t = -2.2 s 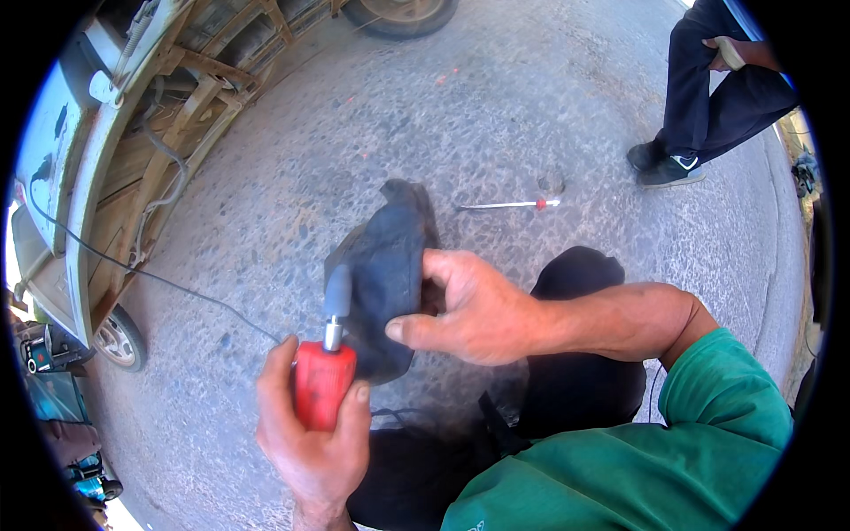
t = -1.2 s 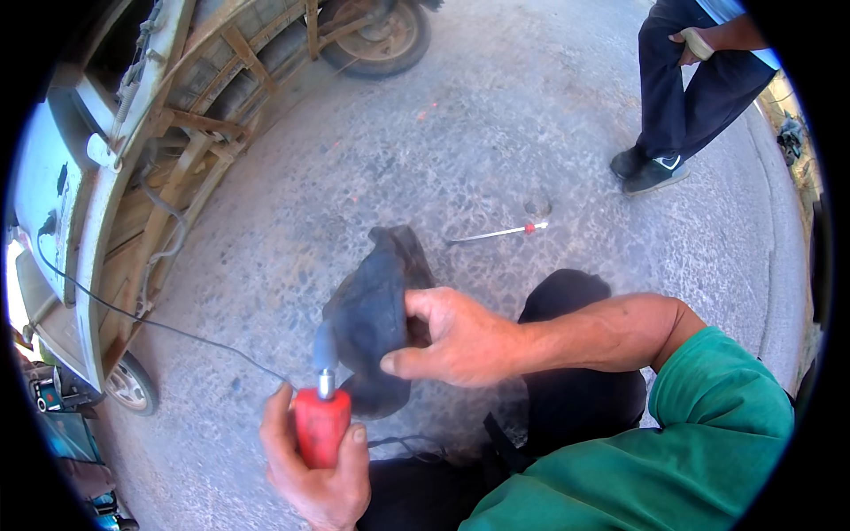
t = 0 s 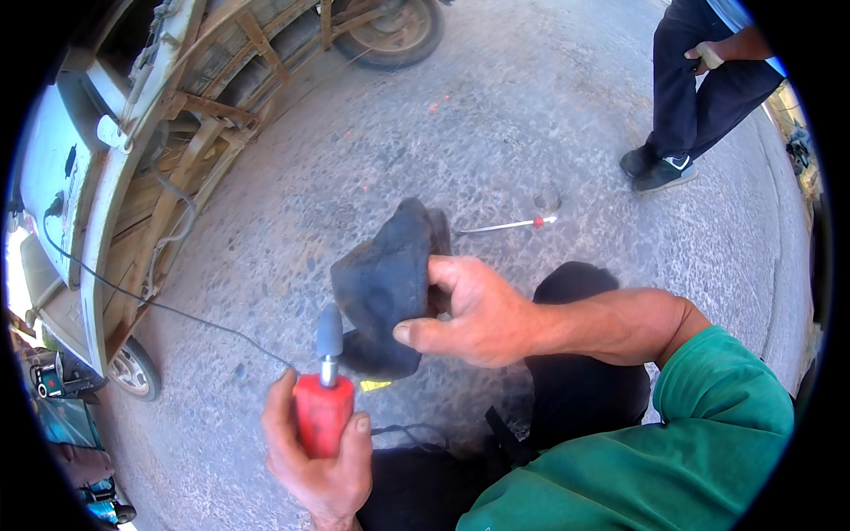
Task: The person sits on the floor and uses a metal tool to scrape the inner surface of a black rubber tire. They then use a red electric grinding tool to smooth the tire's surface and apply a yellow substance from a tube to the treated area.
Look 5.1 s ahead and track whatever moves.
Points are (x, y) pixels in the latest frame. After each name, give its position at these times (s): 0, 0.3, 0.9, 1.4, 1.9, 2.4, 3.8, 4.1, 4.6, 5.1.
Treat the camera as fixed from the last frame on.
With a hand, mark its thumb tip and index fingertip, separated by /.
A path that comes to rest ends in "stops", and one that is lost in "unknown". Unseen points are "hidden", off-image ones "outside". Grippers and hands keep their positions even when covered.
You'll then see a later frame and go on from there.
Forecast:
red electric grinding tool: (324, 405) (323, 408) (334, 402) (338, 399) (346, 398) (350, 399) (346, 398) (335, 394) (354, 398) (330, 395)
black rubber inner tube: (388, 285) (387, 289) (387, 297) (388, 302) (388, 298) (389, 297) (384, 297) stops
left hand: (359, 419)/(285, 375) (350, 420)/(282, 376) (367, 413)/(299, 370) (366, 412)/(308, 366) (375, 413)/(315, 366) (383, 412)/(317, 367) (377, 408)/(310, 364) (363, 406)/(307, 363) (375, 411)/(321, 365) (358, 404)/(302, 362)
right hand: (402, 336)/(372, 297) (401, 334)/(377, 310) (404, 339)/(378, 312) (403, 357)/(377, 326) (404, 355)/(376, 326) (402, 358)/(376, 329) (396, 352)/(370, 329) (396, 350)/(369, 320) (397, 352)/(368, 325) (394, 345)/(372, 324)

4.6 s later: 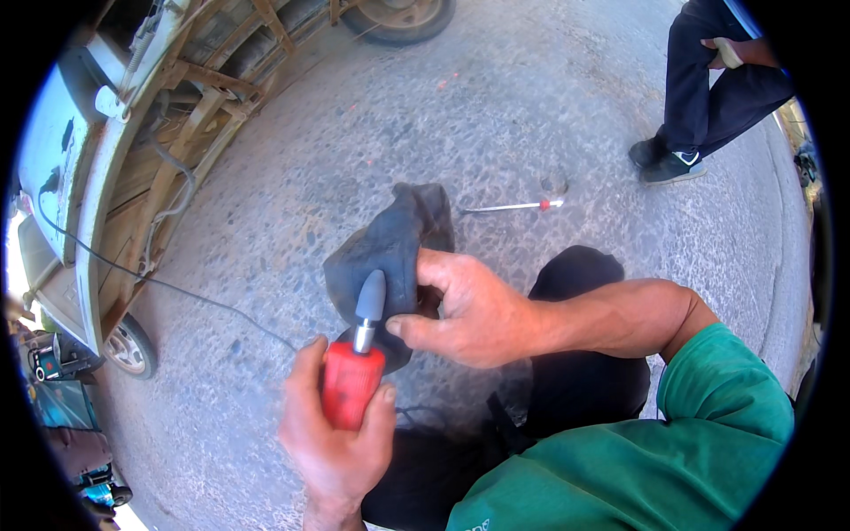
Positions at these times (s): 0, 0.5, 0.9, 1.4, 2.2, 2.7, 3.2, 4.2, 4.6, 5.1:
red electric grinding tool: (353, 376) (329, 372) (350, 371) (336, 371) (332, 371) (338, 372) (341, 374) (327, 373) (334, 374) (347, 374)
left hand: (375, 390)/(319, 340) (358, 382)/(300, 337) (372, 384)/(315, 336) (363, 383)/(305, 336) (357, 385)/(303, 336) (365, 385)/(308, 339) (364, 387)/(305, 341) (363, 384)/(296, 342) (361, 387)/(305, 339) (368, 388)/(314, 341)
right hand: (400, 328)/(371, 298) (398, 321)/(375, 298) (396, 320)/(371, 301) (397, 318)/(373, 299) (396, 325)/(374, 300) (396, 328)/(371, 303) (394, 330)/(371, 306) (394, 315)/(378, 305) (392, 302)/(380, 297) (388, 303)/(379, 300)

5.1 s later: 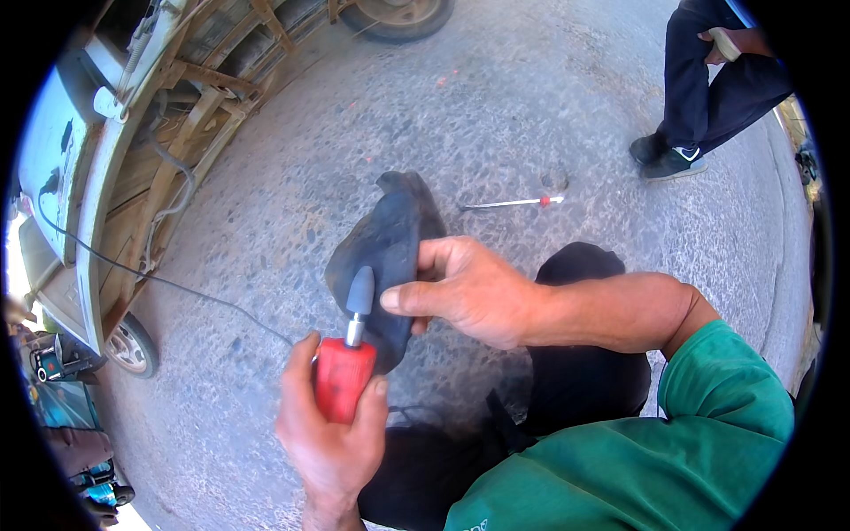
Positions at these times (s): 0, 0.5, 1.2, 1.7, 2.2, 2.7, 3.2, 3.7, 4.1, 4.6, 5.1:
red electric grinding tool: (344, 372) (339, 372) (345, 376) (348, 376) (339, 378) (313, 373) (313, 364) (385, 280) (433, 261) (427, 275) (428, 276)
black rubber inner tube: (385, 259) (386, 258) (386, 261) (382, 261) (382, 265) (371, 238) (351, 186) (422, 212) (459, 209) (452, 216) (446, 211)
left hand: (365, 385)/(311, 338) (364, 388)/(310, 339) (378, 392)/(313, 342) (379, 390)/(316, 342) (367, 393)/(306, 343) (327, 393)/(291, 335) (315, 384)/(316, 319) (405, 277)/(376, 250) (452, 262)/(426, 239) (449, 274)/(419, 252) (449, 278)/(420, 256)
right hand: (384, 300)/(375, 297) (389, 296)/(375, 290) (392, 310)/(369, 287) (391, 322)/(366, 300) (393, 318)/(365, 295) (369, 256)/(353, 239) (369, 195)/(355, 176) (440, 226)/(427, 210) (475, 236)/(463, 220) (466, 243)/(454, 229) (459, 248)/(447, 233)

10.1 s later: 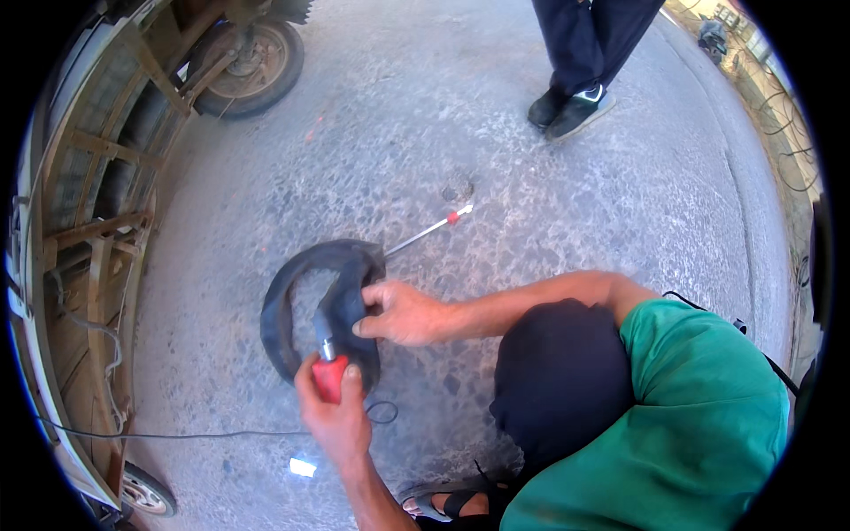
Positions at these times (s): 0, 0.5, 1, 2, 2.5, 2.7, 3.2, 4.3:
red electric grinding tool: (329, 374) (333, 370) (339, 367) (341, 369) (344, 371) (340, 371) (342, 371) (348, 370)
left hand: (352, 368)/(322, 355) (355, 368)/(325, 353) (361, 364)/(330, 349) (355, 366)/(325, 350) (359, 366)/(328, 350) (355, 366)/(324, 350) (357, 367)/(327, 352) (369, 365)/(337, 353)

